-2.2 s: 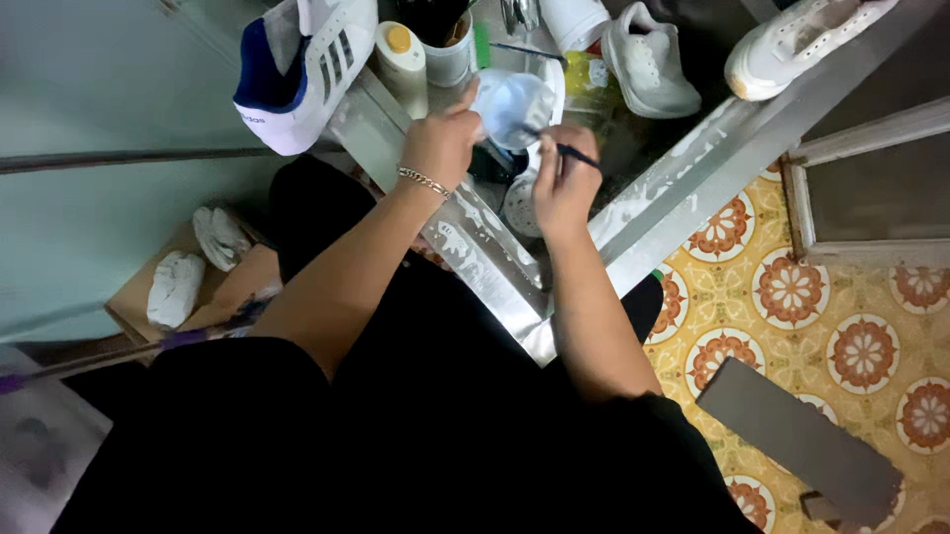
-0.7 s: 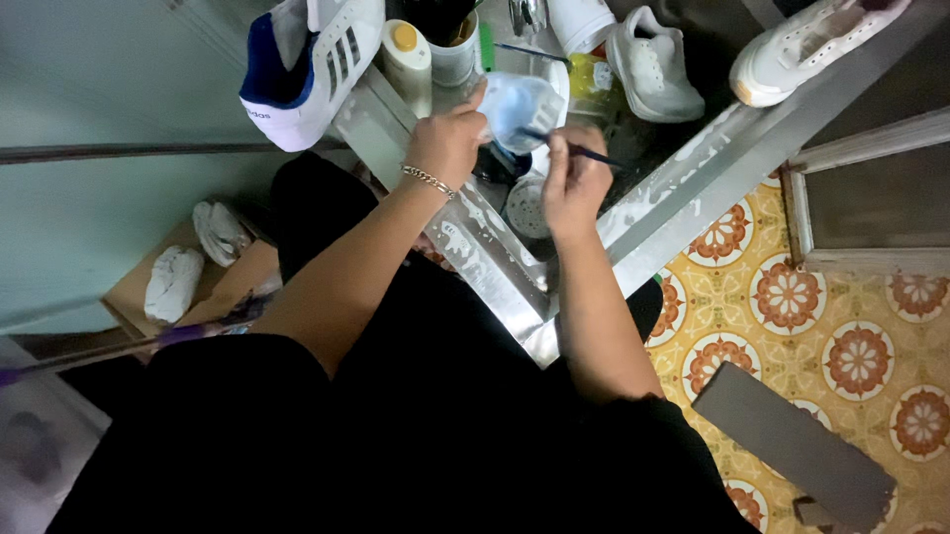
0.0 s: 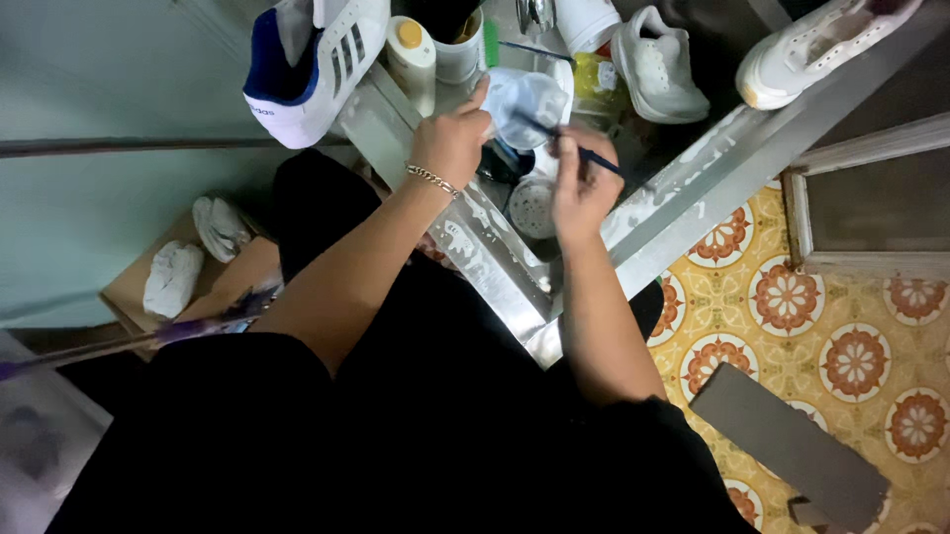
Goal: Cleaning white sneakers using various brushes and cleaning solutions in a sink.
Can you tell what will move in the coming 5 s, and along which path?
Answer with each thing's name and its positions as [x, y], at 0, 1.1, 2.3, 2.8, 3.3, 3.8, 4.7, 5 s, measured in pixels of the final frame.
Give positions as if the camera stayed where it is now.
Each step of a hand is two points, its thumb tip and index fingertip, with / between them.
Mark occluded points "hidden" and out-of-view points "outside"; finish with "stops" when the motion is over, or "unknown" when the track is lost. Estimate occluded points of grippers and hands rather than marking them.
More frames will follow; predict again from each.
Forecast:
clear plastic cup: [525, 107] [519, 97] [526, 59] [538, 44] [526, 57] stops
blue paintbrush: [573, 147] [586, 137] [655, 111] [653, 105] [665, 115] [649, 125] [620, 129] [619, 134]
white striped sneaker with blue lining: [316, 62] [316, 62] [316, 62] [316, 62] [316, 62] [378, 89] [444, 129] [444, 130]
left hand: [474, 134]/[469, 143] [484, 131]/[483, 126] [505, 48]/[506, 66] [526, 72]/[502, 39] [399, 38]/[356, 17] [374, 144]/[307, 72] [422, 175]/[395, 106] [423, 174]/[395, 106]
right hand: [566, 140]/[557, 143] [586, 129]/[580, 133] [679, 114]/[670, 120] [686, 116]/[674, 117] [678, 110]/[674, 118] [685, 132]/[677, 142] [638, 130]/[647, 133] [632, 128]/[642, 148]

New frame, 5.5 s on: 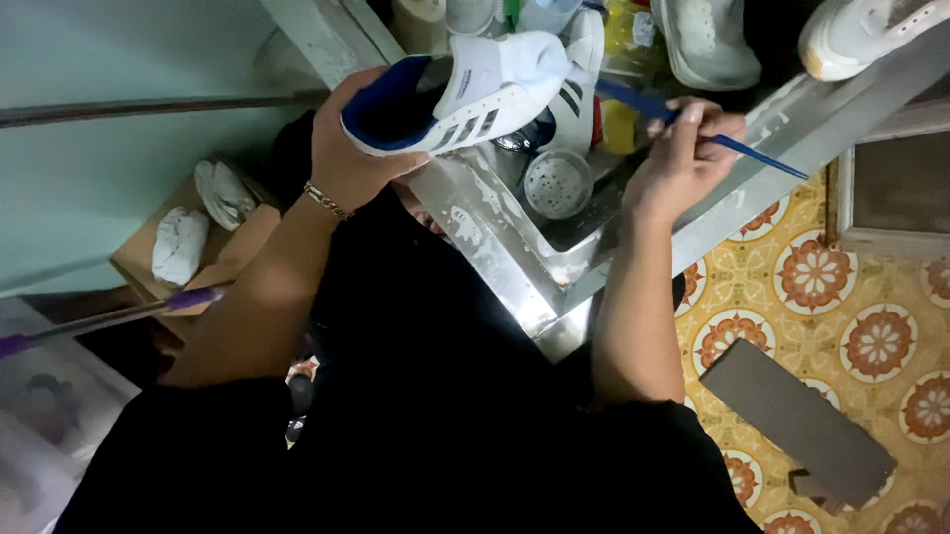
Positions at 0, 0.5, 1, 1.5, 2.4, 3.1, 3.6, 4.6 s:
blue paintbrush: [668, 116] [655, 120] [671, 119] [670, 126] [664, 119] [671, 105] [662, 118] [691, 103]
white striped sneaker with blue lining: [453, 96] [451, 94] [451, 94] [450, 92] [450, 91] [474, 110] [483, 110] outside
left hand: [425, 156]/[393, 77] [423, 155]/[390, 79] [427, 155]/[391, 79] [425, 155]/[392, 78] [425, 155]/[391, 77] [443, 154]/[423, 111] [442, 154]/[446, 112] [285, 50]/outside
right hand: [687, 108]/[689, 134] [667, 107]/[674, 130] [688, 112]/[696, 135] [690, 110]/[698, 134] [697, 104]/[699, 124] [695, 103]/[706, 124] [682, 108]/[694, 129] [713, 97]/[714, 123]

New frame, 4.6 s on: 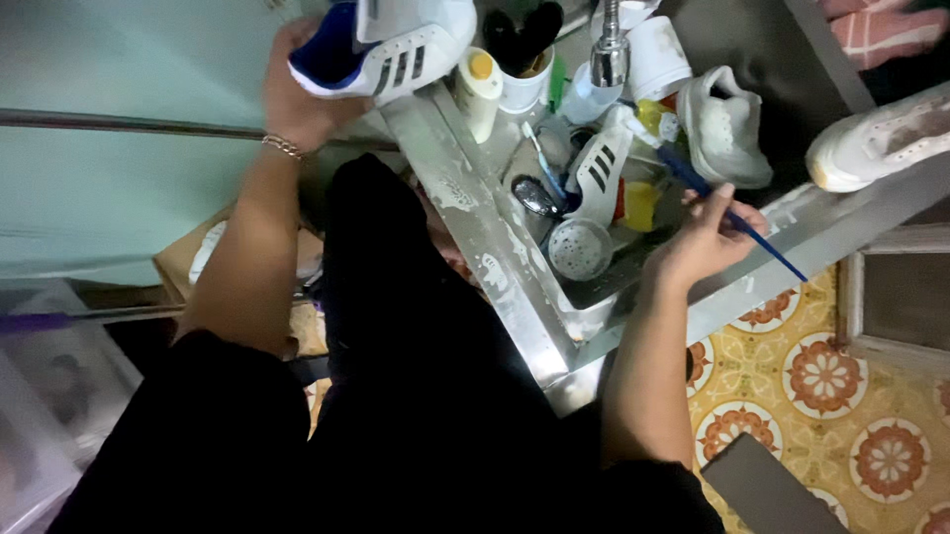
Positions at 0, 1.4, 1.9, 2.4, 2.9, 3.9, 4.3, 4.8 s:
blue paintbrush: [710, 193] [639, 162] [626, 132] [718, 78] [641, 69] [758, 154] [756, 182] [754, 181]
white striped sneaker with blue lining: [598, 168] [604, 137] [587, 127] [574, 134] [576, 147] [615, 124] [621, 126] [626, 121]
left hand: [369, 104]/[314, 30] [539, 180]/[547, 177] [588, 124]/[556, 125] [546, 156]/[537, 135] [547, 169]/[541, 170] [568, 159]/[572, 137] [558, 150]/[574, 122] [555, 156]/[572, 130]
right hand: [729, 190]/[728, 213] [580, 184]/[595, 178] [618, 135]/[624, 151] [711, 66]/[700, 61] [623, 67]/[622, 67] [795, 161]/[780, 181] [779, 185]/[780, 205] [775, 177]/[780, 198]

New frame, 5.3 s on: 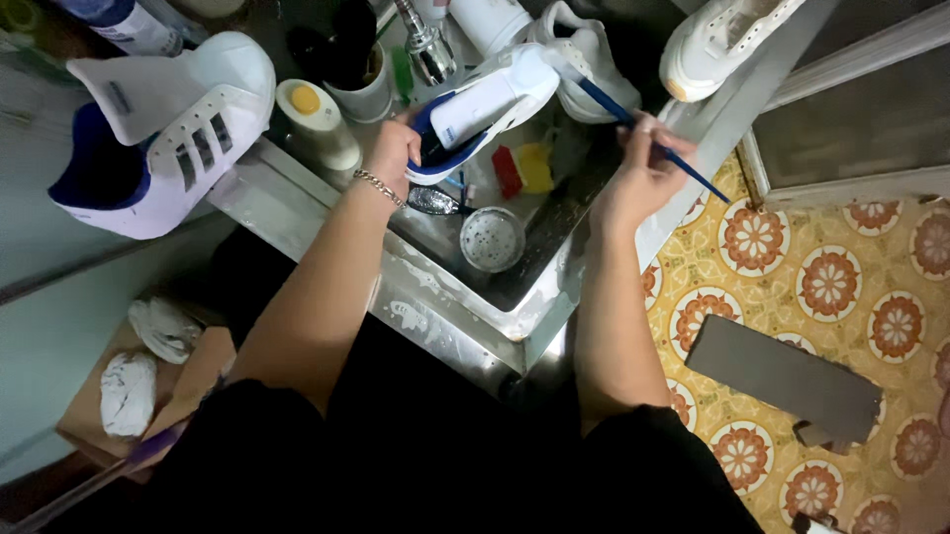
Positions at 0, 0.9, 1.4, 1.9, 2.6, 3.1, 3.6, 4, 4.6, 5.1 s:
blue paintbrush: [631, 122] [643, 128] [661, 134] [637, 124] [624, 117] [595, 124] [578, 136] [584, 125] [574, 130] [535, 163]
white striped sneaker with blue lining: [479, 111] [476, 102] [478, 108] [471, 114] [473, 122] [469, 123] [471, 124] [449, 128] [443, 132] [441, 144]
left hand: [438, 164]/[445, 115] [428, 164]/[433, 141] [423, 152]/[424, 143] [416, 141]/[430, 133] [423, 138]/[438, 135] [422, 137]/[428, 140] [422, 134]/[435, 141] [431, 126]/[454, 142] [428, 127]/[459, 145] [441, 121]/[453, 132]
right hand: [649, 121]/[656, 141] [665, 122]/[671, 140] [681, 129]/[682, 148] [674, 124]/[675, 146] [658, 115]/[659, 126] [614, 115]/[624, 127] [600, 120]/[611, 132] [604, 120]/[619, 126] [580, 125]/[601, 138] [541, 163]/[567, 170]

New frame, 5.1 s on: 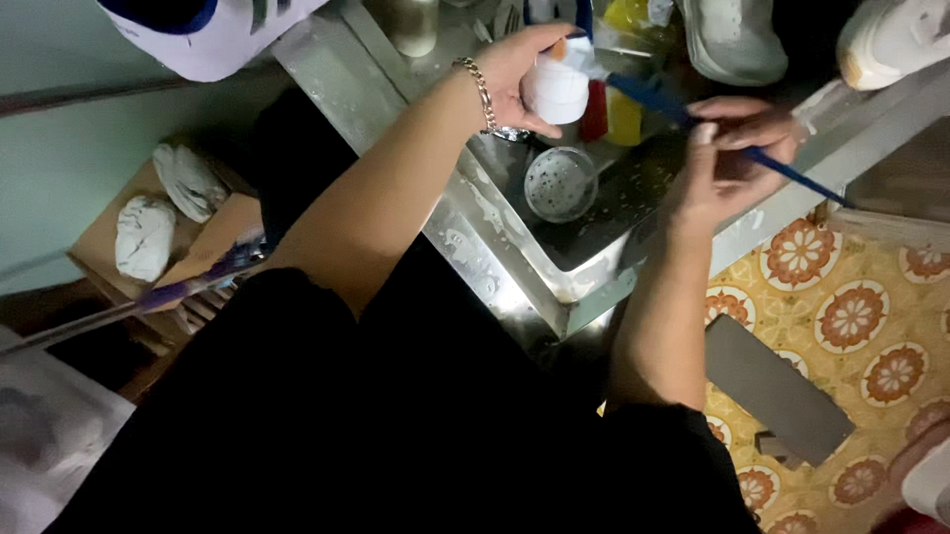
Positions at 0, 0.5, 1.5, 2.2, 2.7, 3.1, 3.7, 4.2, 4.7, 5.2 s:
blue paintbrush: [695, 122] [711, 118] [773, 91] outside outside [802, 23] [801, 20] [782, 29] outside outside
white striped sneaker with blue lining: [558, 59] [563, 56] [559, 49] [526, 19] [559, 25] [573, 29] [586, 28] [560, 10] outside outside
left hand: [574, 30]/[573, 49] [561, 21]/[571, 48] [537, 85]/[540, 89] [503, 83]/[503, 56] [494, 89]/[518, 52] [510, 52]/[528, 23] [512, 64]/[541, 14] [515, 87]/[529, 40] [508, 69]/[487, 35] [540, 68]/[529, 24]
right hand: [705, 124]/[730, 141] [735, 119]/[755, 138] [777, 74]/[789, 95] outside outside [854, 13]/[836, 42] [848, 4]/[829, 38] [776, 8]/[777, 26] outside outside

